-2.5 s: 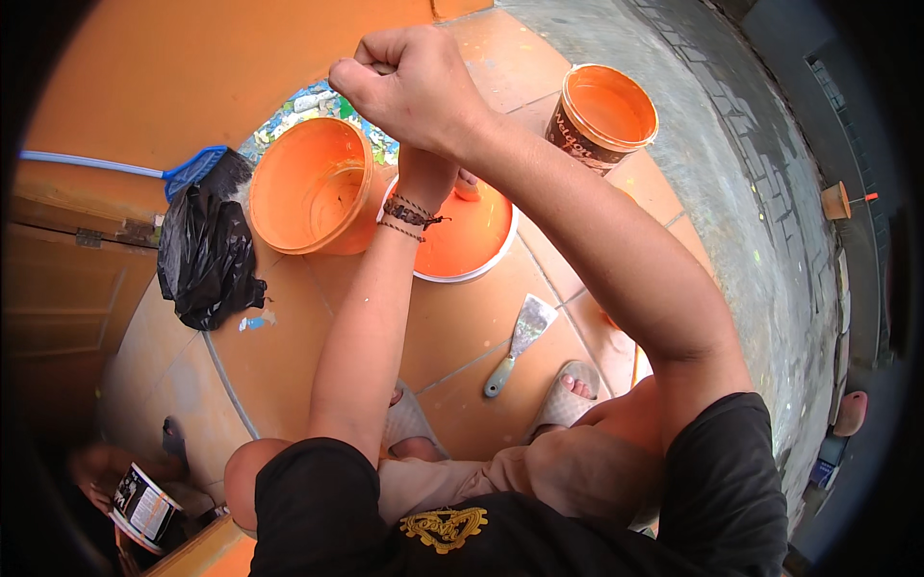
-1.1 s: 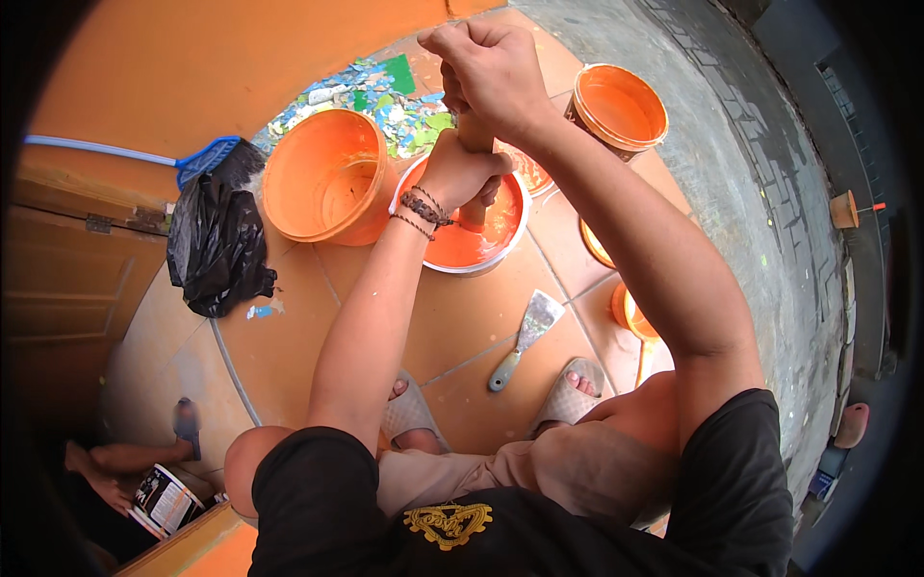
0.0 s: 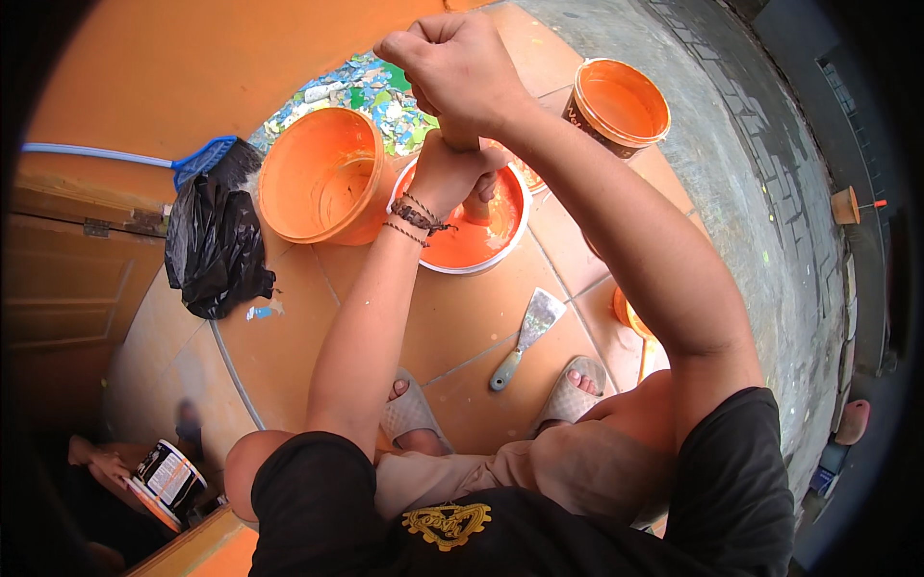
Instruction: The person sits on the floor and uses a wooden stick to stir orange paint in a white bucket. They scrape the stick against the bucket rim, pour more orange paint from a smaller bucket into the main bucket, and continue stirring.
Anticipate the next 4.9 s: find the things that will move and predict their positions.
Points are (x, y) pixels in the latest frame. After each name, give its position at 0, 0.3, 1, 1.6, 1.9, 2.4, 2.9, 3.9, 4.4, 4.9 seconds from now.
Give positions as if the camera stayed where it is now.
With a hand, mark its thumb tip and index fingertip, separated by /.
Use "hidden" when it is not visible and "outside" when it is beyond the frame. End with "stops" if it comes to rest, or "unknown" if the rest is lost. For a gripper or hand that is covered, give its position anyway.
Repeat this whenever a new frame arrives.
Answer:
wooden stirring stick: (461, 141) (429, 146) (480, 173) (418, 149) (445, 180) (457, 133) (454, 172) (452, 105) (465, 130) (459, 99)
left hand: (502, 154)/(484, 162) (469, 154)/(453, 172) (492, 117)/(483, 139) (458, 149)/(446, 172) (462, 120)/(455, 144) (495, 156)/(475, 167) (474, 116)/(467, 138) (495, 112)/(485, 127) (493, 157)/(480, 164) (496, 112)/(486, 119)
right hand: (383, 50)/(405, 78) (364, 51)/(385, 80) (361, 47)/(381, 71) (341, 63)/(366, 90) (334, 53)/(357, 72) (397, 35)/(417, 70) (353, 34)/(375, 66) (387, 12)/(404, 44) (411, 32)/(425, 58) (398, 7)/(424, 41)

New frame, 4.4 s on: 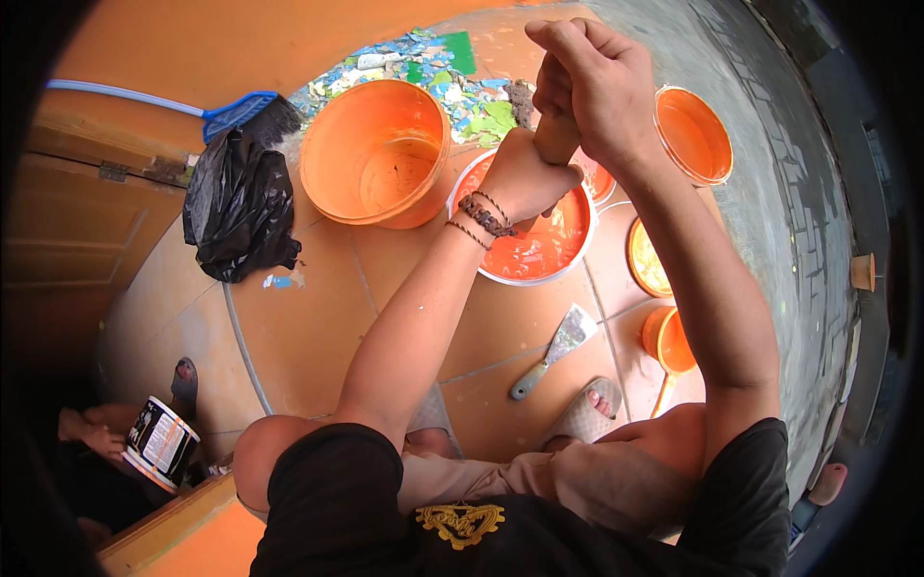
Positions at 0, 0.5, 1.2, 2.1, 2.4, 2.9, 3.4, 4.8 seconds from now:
wooden stirring stick: (554, 141) (556, 107) (627, 162) (656, 135) stops
empty orange plastic bucket: (377, 154) (377, 154) (384, 156) (369, 46) outside (853, 135) (778, 287) (803, 300)
left hand: (573, 174)/(557, 178) (584, 127)/(571, 132) (341, 99)/(311, 109) (270, 64)/(271, 71) outside unknown
right hand: (535, 26)/(545, 60) outside/(550, 41) (680, 52)/(662, 66) (741, 138)/(733, 146) (735, 157)/(734, 167) unknown

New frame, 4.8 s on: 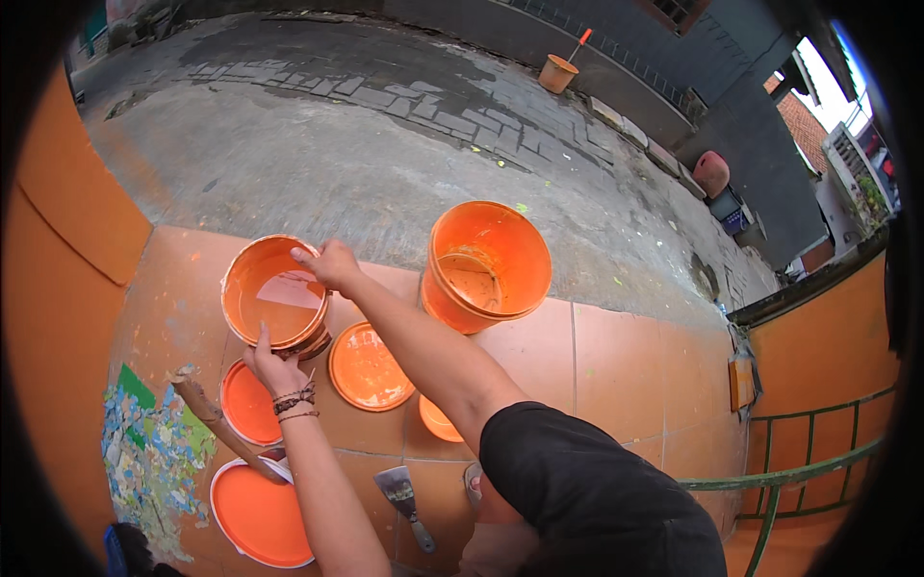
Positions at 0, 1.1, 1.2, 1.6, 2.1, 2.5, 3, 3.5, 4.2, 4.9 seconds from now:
small dark-labelled orange paint tub: (277, 299) (608, 284) (625, 290) (631, 295) (626, 283) (623, 283) (620, 277) (599, 262) (611, 282) (593, 364)
left hand: (262, 323)/(260, 327) (586, 339)/(561, 312) (606, 345)/(585, 318) (625, 349)/(606, 320) (625, 330)/(606, 300) (611, 325)/(598, 301) (610, 305)/(592, 298) (571, 277)/(568, 284) (616, 303)/(587, 295) (592, 391)/(576, 382)
right hand: (292, 252)/(319, 267) (634, 218)/(633, 205) (653, 232)/(652, 221) (664, 254)/(661, 246) (656, 235)/(653, 231) (655, 240)/(654, 236) (658, 232)/(657, 227) (635, 215)/(641, 207) (653, 252)/(647, 249) (637, 354)/(638, 349)

